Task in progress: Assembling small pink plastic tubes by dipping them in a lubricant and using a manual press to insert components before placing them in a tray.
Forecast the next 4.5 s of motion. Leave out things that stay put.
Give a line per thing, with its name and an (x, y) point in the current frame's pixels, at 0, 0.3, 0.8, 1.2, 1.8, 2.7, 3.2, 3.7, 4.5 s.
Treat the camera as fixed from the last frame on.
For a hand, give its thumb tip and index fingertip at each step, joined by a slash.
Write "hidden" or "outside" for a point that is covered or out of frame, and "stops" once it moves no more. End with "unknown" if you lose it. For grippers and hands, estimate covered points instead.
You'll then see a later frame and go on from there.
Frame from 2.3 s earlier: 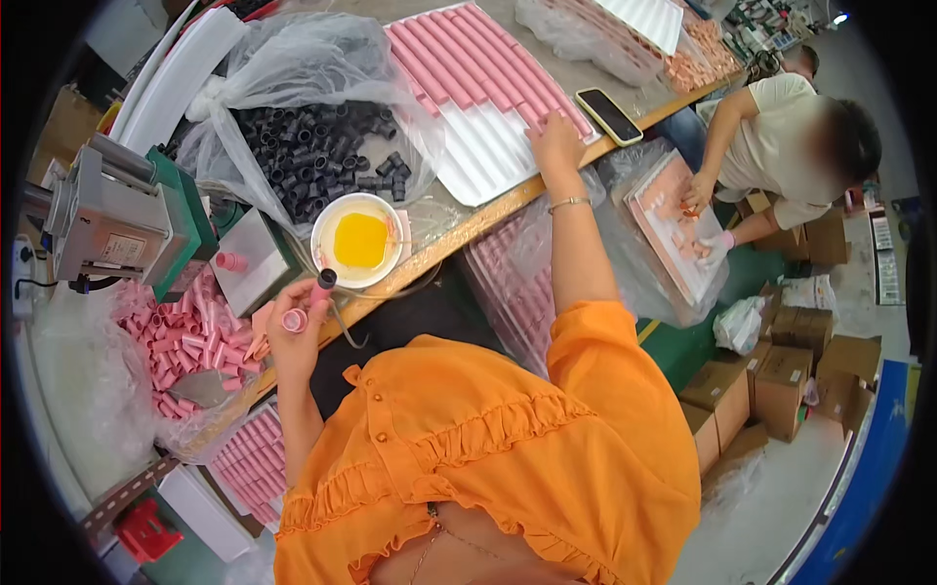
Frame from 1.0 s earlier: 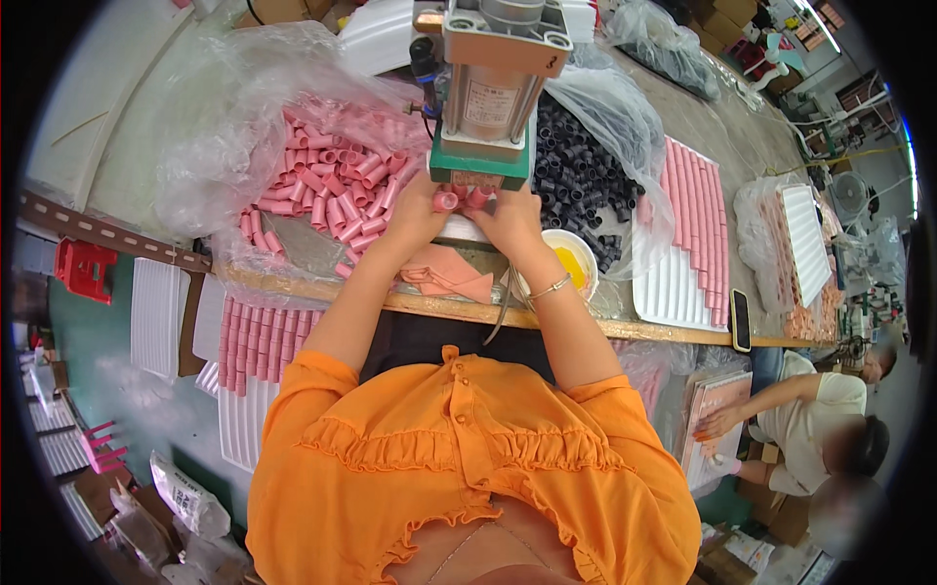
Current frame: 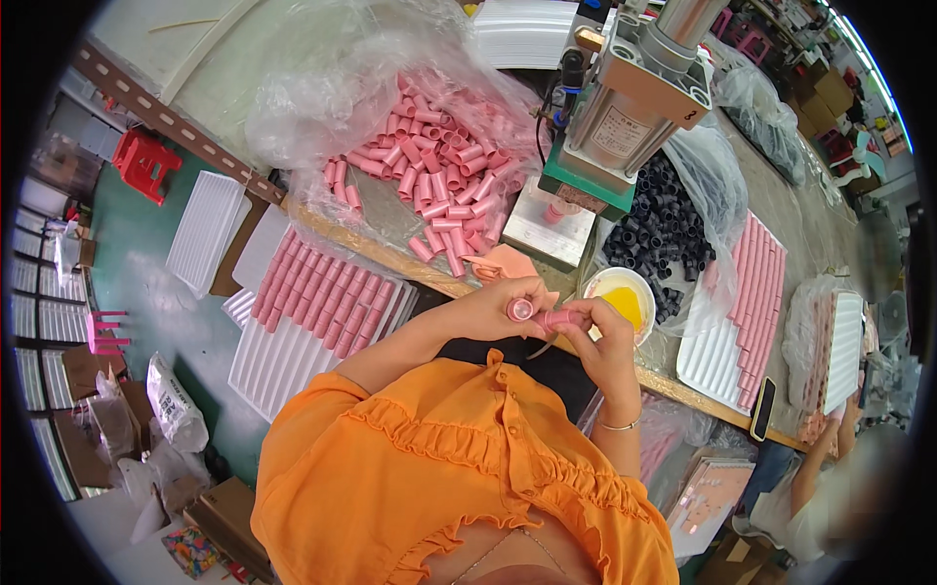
pink plastic tube: (520, 309) (458, 259) (453, 250) (449, 244) (552, 313) (554, 299) (507, 231) (473, 225) (458, 370)
pink plastic tube: (559, 319) (476, 249) (474, 239) (473, 232) (574, 298) (575, 284) (524, 217) (493, 218) (464, 354)
pink plastic tube: (555, 214) (555, 214) (555, 214) (555, 214) (555, 214) (555, 214) (555, 214) (513, 227) (474, 334)
pink plastic tube: hidden hidden (361, 177) (485, 234) (587, 306) (589, 292) (589, 258) (564, 214) (560, 212)
black plastic insert: hidden hidden hidden (642, 300) (611, 308) (602, 300) hidden hidden hidden
left hand: (540, 341)/(530, 316) (476, 264)/(477, 236) (370, 174)/(363, 158) (481, 245)/(469, 219) (582, 314)/(584, 293) (567, 307)/(578, 279) (539, 237)/(534, 217) (511, 244)/(497, 217) (467, 362)/(461, 343)
right hand: (556, 330)/(566, 312) (572, 313)/(578, 297) (680, 295)/(687, 290) (642, 309)/(648, 307) (604, 321)/(616, 314) (619, 321)/(640, 302) (568, 270)/(582, 258) (560, 233)/(584, 215) (484, 324)/(498, 327)

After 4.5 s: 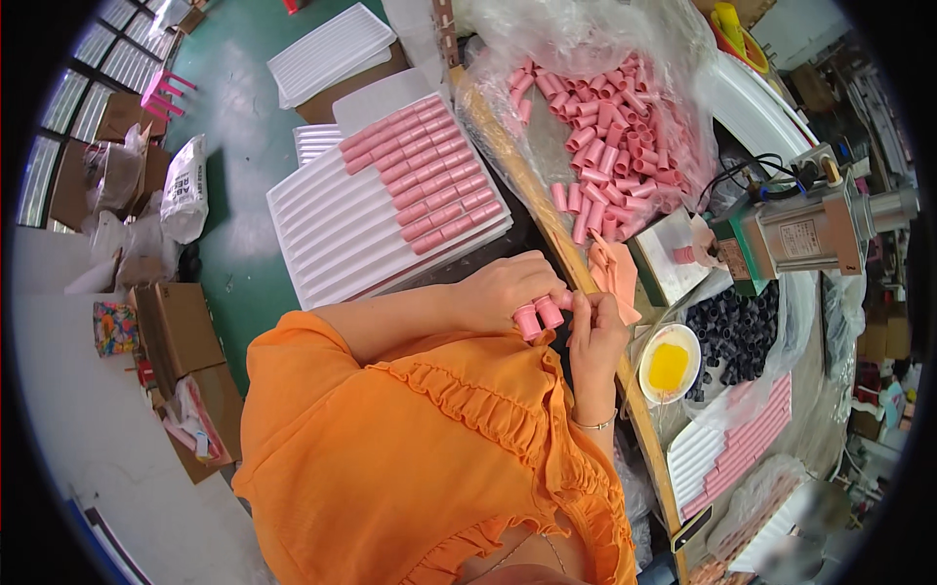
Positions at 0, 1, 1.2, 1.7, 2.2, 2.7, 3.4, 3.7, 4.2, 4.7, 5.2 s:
pink plastic tube: (527, 322) (363, 202) (371, 203) hidden hidden hidden hidden hidden hidden hidden hidden
pink plastic tube: (548, 312) (365, 187) (368, 188) hidden hidden hidden hidden hidden hidden hidden hidden
pink plastic tube: (565, 300) (362, 176) (361, 175) hidden hidden hidden hidden hidden hidden hidden hidden
pink plastic tube: (682, 254) (682, 254) (682, 254) (682, 254) (682, 254) (682, 254) (682, 254) (682, 254) (682, 254) (682, 254) (663, 206)
pink plastic tube: hidden hidden hidden hidden (553, 182) (661, 311) (667, 344) (672, 354) (669, 339) (651, 320) (672, 249)
black plastic insert: hidden hidden hidden hidden (715, 383) (722, 370) (682, 362) (676, 359) (674, 349) hidden hidden
pink plastic sleeve: hidden hidden hidden hidden hidden hidden hidden hidden (703, 494) (652, 336) hidden
left hand: (544, 320)/(559, 300) (368, 196)/(356, 174) (358, 189)/(341, 172) (508, 158)/(515, 144) (548, 185)/(566, 179) (648, 313)/(668, 307) (658, 346)/(676, 343) (663, 358)/(678, 353) (661, 345)/(675, 337) (637, 322)/(662, 323) (659, 219)/(672, 203)
right hand: (576, 298)/(583, 308) (732, 352)/(743, 351) (720, 356)/(728, 359) (708, 386)/(716, 393) (710, 385)/(714, 383) (717, 371)/(723, 373) (671, 366)/(680, 369) (707, 471)/(715, 484) (700, 489)/(703, 496) (642, 338)/(675, 318) (658, 250)/(686, 247)

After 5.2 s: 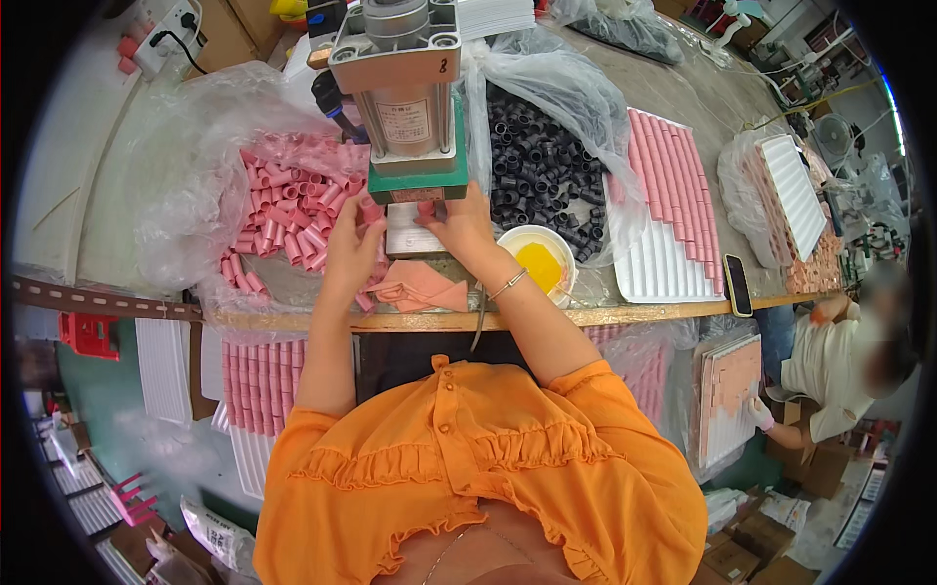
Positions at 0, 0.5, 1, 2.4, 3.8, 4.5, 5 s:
pink plastic tube: (370, 214) (458, 294) (474, 287) (448, 281) (472, 273) (428, 269) (372, 226)
pink plastic tube: (426, 211) (425, 208) (425, 208) (425, 208) (425, 208) (425, 208) (388, 212)
pink plastic tube: hidden hidden hidden (478, 278) (492, 254) (462, 258) (427, 209)
black plastic insert: hidden hidden hidden (556, 258) (508, 255) hidden hidden
pink plastic sleeve: hidden hidden hidden hidden (668, 216) (486, 264) hidden
left hand: (384, 220)/(378, 195) (454, 307)/(456, 243) (484, 295)/(476, 279) (483, 294)/(481, 264) (478, 255)/(486, 250) (460, 266)/(449, 251) (395, 217)/(379, 214)
right hand: (421, 224)/(432, 194) (469, 289)/(467, 273) (480, 288)/(496, 278) (558, 255)/(562, 249) (655, 216)/(663, 215) (489, 278)/(487, 243) (430, 222)/(437, 196)

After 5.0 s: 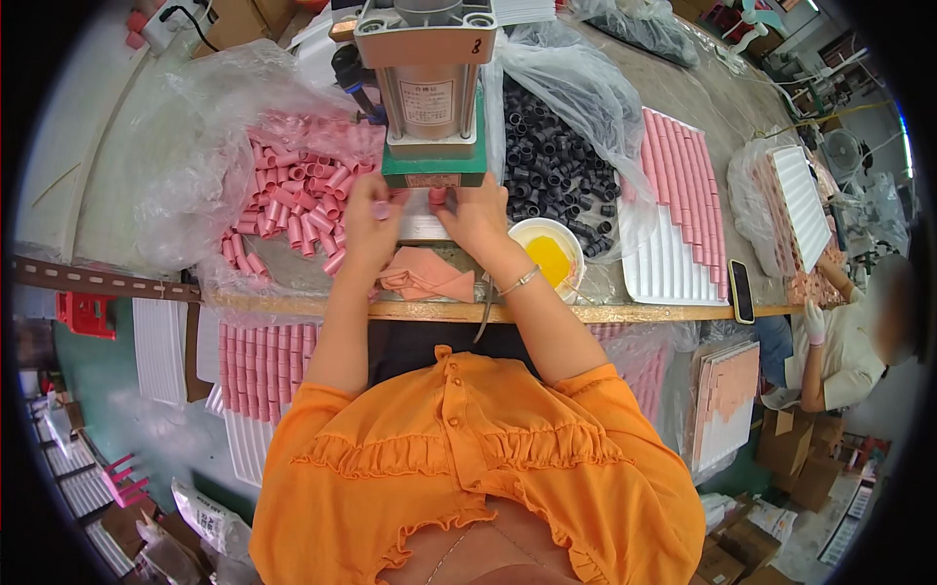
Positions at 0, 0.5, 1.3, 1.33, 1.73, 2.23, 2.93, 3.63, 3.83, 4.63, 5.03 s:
pink plastic tube: (381, 211) (435, 283) (328, 252) (325, 252) (346, 279) (437, 279) (514, 292) (482, 252) (463, 262) (400, 212) (355, 234)
pink plastic tube: (398, 197) (470, 284) (397, 273) (394, 273) (362, 268) (459, 273) (517, 266) (498, 236) (477, 245) (414, 200) (375, 226)
pink plastic tube: (438, 196) (436, 194) (436, 194) (436, 194) (436, 194) (436, 194) (436, 194) (436, 194) (436, 194) (436, 194) (399, 219)
pink plastic tube: hidden hidden (343, 255) (343, 255) (383, 259) (485, 267) (538, 255) (534, 231) (516, 235) (463, 201) (438, 194)
black plastic insert: hidden hidden (610, 228) (610, 229) (545, 247) (529, 259) (553, 265) (542, 251) (528, 253) hidden hidden
left hand: (404, 202)/(388, 198) (467, 308)/(452, 280) (358, 250)/(349, 239) (345, 253)/(335, 241) (382, 270)/(368, 256) (477, 277)/(464, 262) (522, 255)/(532, 250) (522, 239)/(508, 222) (512, 250)/(483, 233) (426, 212)/(409, 191) (405, 237)/(383, 218)
right hand: (439, 209)/(448, 183) (476, 283)/(470, 266) (607, 230)/(615, 226) (607, 230)/(614, 226) (555, 254)/(560, 250) (540, 267)/(543, 261) (555, 285)/(559, 271) (643, 196)/(649, 200) (658, 199)/(665, 204) (452, 222)/(466, 203) (441, 220)/(459, 185)

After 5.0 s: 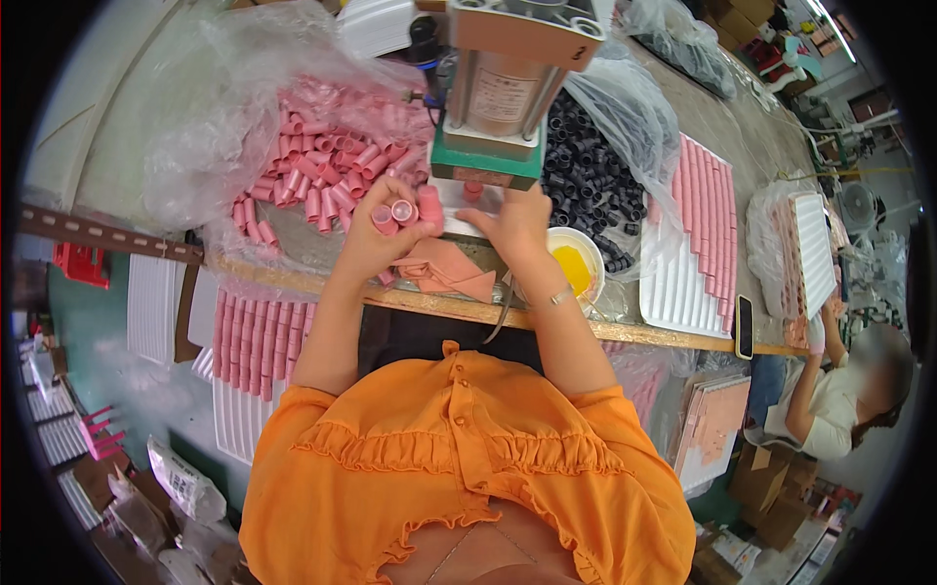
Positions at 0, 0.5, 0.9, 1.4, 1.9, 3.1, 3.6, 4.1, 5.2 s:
pink plastic tube: (382, 218) (407, 294) (365, 339) (289, 406) (305, 398) hidden hidden hidden hidden
pink plastic tube: (404, 212) (430, 295) (384, 332) (285, 397) (291, 393) hidden hidden hidden hidden
pink plastic tube: (430, 209) (456, 293) (398, 324) (278, 389) (277, 389) hidden hidden hidden hidden
pink plastic tube: hidden hidden hidden hidden hidden (506, 272) (524, 261) (559, 268) (487, 248)
left hand: (434, 228)/(413, 205) (445, 314)/(430, 288) (388, 347)/(370, 327) (293, 400)/(281, 396) (280, 403)/(264, 397) (498, 283)/(497, 263) (502, 253)/(519, 254) (540, 271)/(538, 251) (484, 256)/(475, 235)
right hand: (469, 215)/(492, 182) (460, 299)/(462, 279) (565, 257)/(567, 229) (623, 219)/(629, 210) (630, 210)/(637, 200) (556, 278)/(560, 274) (552, 291)/(560, 283) (569, 286)/(573, 281) (501, 279)/(504, 243)

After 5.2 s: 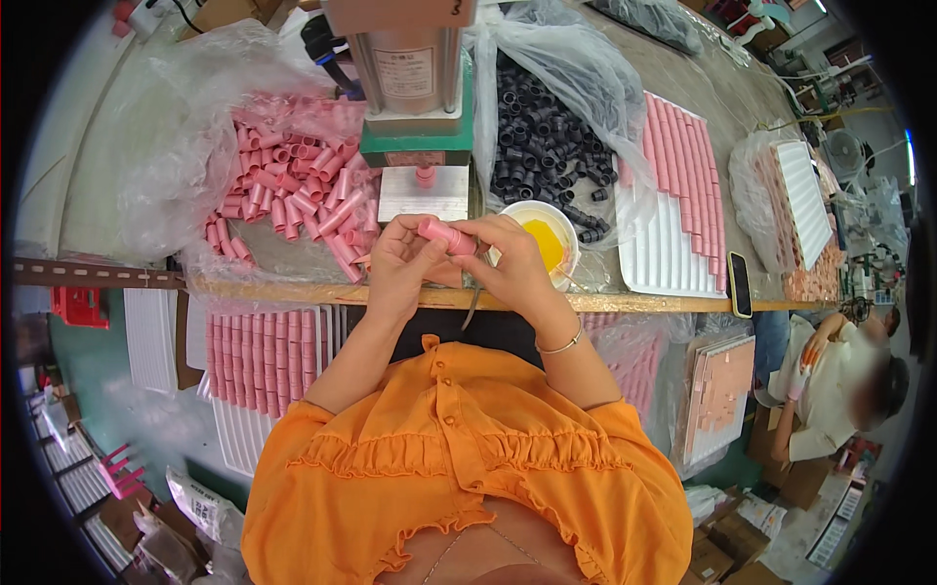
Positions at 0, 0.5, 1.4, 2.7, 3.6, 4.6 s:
pink plastic tube: (425, 175) (383, 177) (443, 274) (383, 255) (396, 242) (417, 273)
pink plastic tube: (438, 233) (424, 179) (419, 174) (438, 250) (434, 249) (436, 173)
left hand: (441, 242)/(430, 222) (393, 183)/(386, 162) (440, 288)/(429, 242) (410, 258)/(391, 251) (379, 242)/(372, 250) (419, 275)/(415, 265)
right hand: (464, 263)/(460, 226) (424, 191)/(435, 166) (442, 275)/(450, 258) (441, 239)/(435, 247) (433, 254)/(426, 242) (426, 190)/(437, 169)

